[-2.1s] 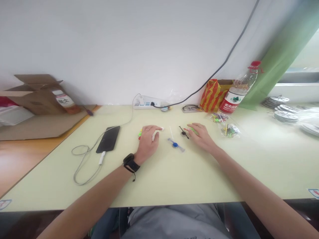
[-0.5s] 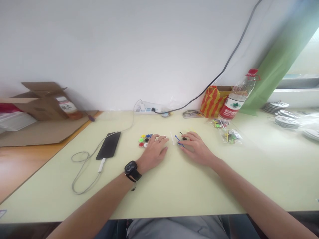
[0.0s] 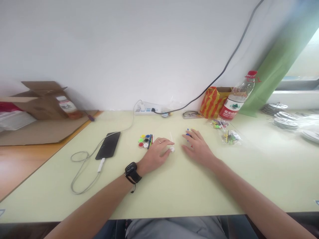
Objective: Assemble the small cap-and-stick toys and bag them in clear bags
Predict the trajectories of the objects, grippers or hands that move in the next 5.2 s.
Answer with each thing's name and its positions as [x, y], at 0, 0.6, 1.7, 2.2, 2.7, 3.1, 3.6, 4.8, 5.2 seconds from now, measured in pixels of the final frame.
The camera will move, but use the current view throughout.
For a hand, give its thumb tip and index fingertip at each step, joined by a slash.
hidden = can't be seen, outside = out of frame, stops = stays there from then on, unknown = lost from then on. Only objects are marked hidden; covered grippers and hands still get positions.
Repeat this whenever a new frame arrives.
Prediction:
white round cap: [172, 149] [173, 152] [169, 152] [171, 154] [171, 155] [173, 156] [174, 152] [174, 148] [173, 146]
white arrow stick: [171, 137] hidden [179, 142] [175, 149] [171, 154] [173, 155] [172, 153] [175, 153] [174, 148]
left hand: [171, 150]/[176, 146] [173, 154]/[175, 152] [170, 157]/[173, 155] [176, 158]/[176, 156] [177, 157]/[175, 157] [178, 160]/[177, 158] [176, 155]/[178, 152] [175, 151]/[173, 147] [173, 148]/[172, 144]
right hand: [185, 146]/[182, 137] [180, 152]/[176, 149] [181, 146]/[182, 147] [176, 151]/[177, 152] [176, 153]/[173, 154] [175, 155]/[175, 155] [176, 151]/[176, 150] [182, 146]/[179, 136] [180, 149]/[189, 162]

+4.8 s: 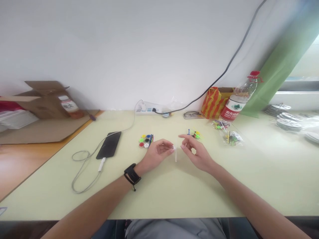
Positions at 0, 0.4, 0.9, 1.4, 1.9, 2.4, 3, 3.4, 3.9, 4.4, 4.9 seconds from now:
blue cap-and-stick spinner: [189, 133] [189, 133] [189, 133] [189, 133] [189, 133] [189, 133] [177, 141] [171, 143] [171, 147] [174, 150] [174, 152]
black cap-and-stick spinner: [193, 137] [193, 137] [193, 137] [193, 137] [193, 137] [189, 141] [185, 145] [182, 148] [177, 152] [179, 153] [179, 154]
white round cap: [174, 149] [174, 147] [175, 151] [173, 149] [173, 147] [172, 146] [174, 154] [169, 156] stops
white arrow stick: [176, 153] [175, 149] [176, 157] [173, 153] [173, 151] [171, 149] [174, 154] [172, 157] [170, 157] stops
green cap-and-stick spinner: [198, 137] [198, 137] [198, 137] [198, 137] [198, 137] [198, 136] [188, 142] [181, 146] [179, 146] [182, 146] [182, 148]
yellow cap-and-stick spinner: [197, 133] [197, 133] [197, 133] [197, 133] [197, 133] [197, 133] [176, 140] [175, 145] [173, 147] [178, 145] [178, 146]
red cap-and-stick spinner: [194, 141] [194, 141] [194, 141] [194, 141] [194, 141] [192, 145] [190, 148] [185, 151] hidden hidden hidden
left hand: [176, 152]/[174, 148] [174, 149]/[173, 145] [177, 153]/[176, 149] [174, 149]/[174, 146] [174, 149]/[174, 146] [173, 146]/[174, 143] [176, 157]/[177, 154] [176, 162]/[177, 143] [178, 164]/[178, 146] [176, 159]/[179, 151] [173, 158]/[179, 151]
right hand: [182, 147]/[180, 137] [180, 150]/[190, 163] [177, 153]/[179, 154] [180, 151]/[180, 136] [179, 151]/[183, 156] [190, 139]/[190, 130] [188, 151]/[181, 147] [186, 155]/[177, 146] [180, 151]/[175, 144] [179, 149]/[175, 145] [177, 148]/[173, 143]

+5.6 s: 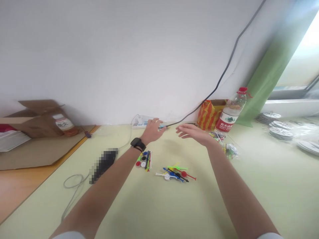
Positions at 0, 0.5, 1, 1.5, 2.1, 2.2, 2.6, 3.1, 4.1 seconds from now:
clear plastic bag: hidden [167, 127] [165, 136] [171, 142] [177, 153] [178, 152] [175, 149] [170, 141] [167, 137]
left hand: [165, 129]/[163, 125] [155, 118]/[155, 114] [159, 128]/[158, 125] [158, 136]/[156, 140] [165, 150]/[162, 153] [165, 150]/[163, 154] [168, 144]/[166, 146] [161, 139]/[161, 137] [158, 128]/[169, 131]
right hand: [180, 129]/[177, 132] [185, 128]/[183, 129] [172, 138]/[167, 129] [175, 139]/[172, 135] [171, 138]/[171, 137] [171, 136]/[175, 139] [170, 138]/[173, 139] [176, 138]/[175, 133] [173, 134]/[166, 136]

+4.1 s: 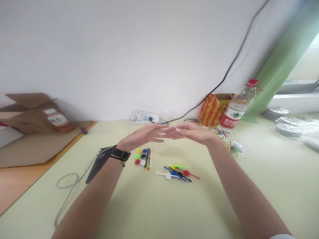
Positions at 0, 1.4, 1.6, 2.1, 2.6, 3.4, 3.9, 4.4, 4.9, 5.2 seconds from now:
green cap-and-stick spinner: [179, 166] [179, 166] [179, 166] [181, 165] [186, 137] [185, 130] [182, 125] [170, 138] [155, 144] [154, 144]
yellow cap-and-stick spinner: [173, 168] [173, 168] [173, 168] [173, 168] [173, 168] [173, 168] [173, 168] [173, 168] [172, 168] [170, 156]
clear plastic bag: [168, 134] [166, 135] [162, 134] [166, 135] [167, 137] [169, 137] [167, 136] [167, 136] [163, 137] [163, 137]
left hand: [159, 124]/[170, 127] [164, 144]/[166, 124] [157, 142]/[156, 125] [159, 143]/[160, 129] [161, 147]/[162, 130] [167, 146]/[169, 127] [169, 145]/[168, 127] [169, 144]/[173, 131] [164, 141]/[168, 132] [164, 139]/[167, 131]
right hand: [176, 131]/[167, 133] [176, 122]/[171, 132] [178, 142]/[180, 146] [189, 170]/[188, 165] [189, 135]/[189, 137] [193, 128]/[188, 126] [189, 123]/[187, 122] [183, 124]/[181, 125] [181, 168]/[178, 164] [178, 155]/[174, 156]

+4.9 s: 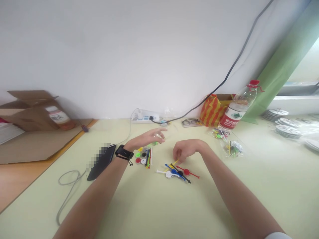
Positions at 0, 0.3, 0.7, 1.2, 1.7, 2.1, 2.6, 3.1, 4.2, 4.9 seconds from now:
blue cap-and-stick spinner: [174, 172] [174, 172] [174, 172] [174, 172] [174, 172] [174, 170] [176, 149] [186, 112] [167, 124] [173, 129]
black cap-and-stick spinner: [180, 173] [180, 173] [180, 173] [180, 173] [180, 173] [180, 173] [178, 154] [182, 117] [167, 131] [168, 136]
green cap-and-stick spinner: [155, 143] [154, 142] [155, 144] [161, 145] [158, 143] [155, 140] [154, 142] [158, 143] [163, 145] [162, 146]
yellow cap-and-stick spinner: [172, 166] [170, 155] [185, 122] [174, 132] [162, 141] [158, 137] [158, 139] [161, 141] [167, 142] hidden
left hand: [165, 139]/[169, 131] [164, 137]/[168, 129] [165, 139]/[169, 131] [167, 141]/[174, 132] [165, 136]/[171, 129] [162, 131]/[166, 126] [163, 133]/[167, 127] [164, 136]/[172, 129] [167, 137]/[176, 130] [168, 142]/[177, 134]
right hand: [181, 166]/[178, 163] [178, 153]/[174, 154] [194, 120]/[190, 120] [181, 127]/[177, 129] [181, 122]/[180, 126] [171, 166]/[168, 164] [176, 144]/[173, 142] [192, 109]/[193, 108] [171, 120]/[171, 119] [178, 120]/[174, 121]

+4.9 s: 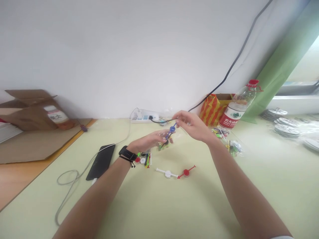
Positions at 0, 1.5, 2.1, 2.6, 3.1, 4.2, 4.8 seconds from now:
blue cap-and-stick spinner: [172, 129] [167, 135] [172, 139] [172, 141] [172, 139] hidden [173, 139]
white round cap: [167, 174] [167, 174] [173, 144] [178, 118] [166, 131] hidden hidden
white arrow stick: [166, 173] [166, 173] [173, 143] [178, 116] [165, 133] hidden hidden
red cap-and-stick spinner: [186, 172] [186, 172] [186, 172] [186, 172] [186, 172] [172, 160] [165, 139]
left hand: [168, 141]/[177, 134] [169, 142]/[167, 135] [169, 145]/[169, 140] [172, 151]/[173, 143] [171, 149]/[171, 142] [169, 147]/[167, 144] [172, 149]/[168, 146]
right hand: [177, 120]/[173, 121] [175, 149]/[172, 149] [163, 163]/[157, 165] [181, 114]/[185, 114] [170, 126]/[172, 127] [173, 153]/[171, 153] [172, 128]/[168, 128]

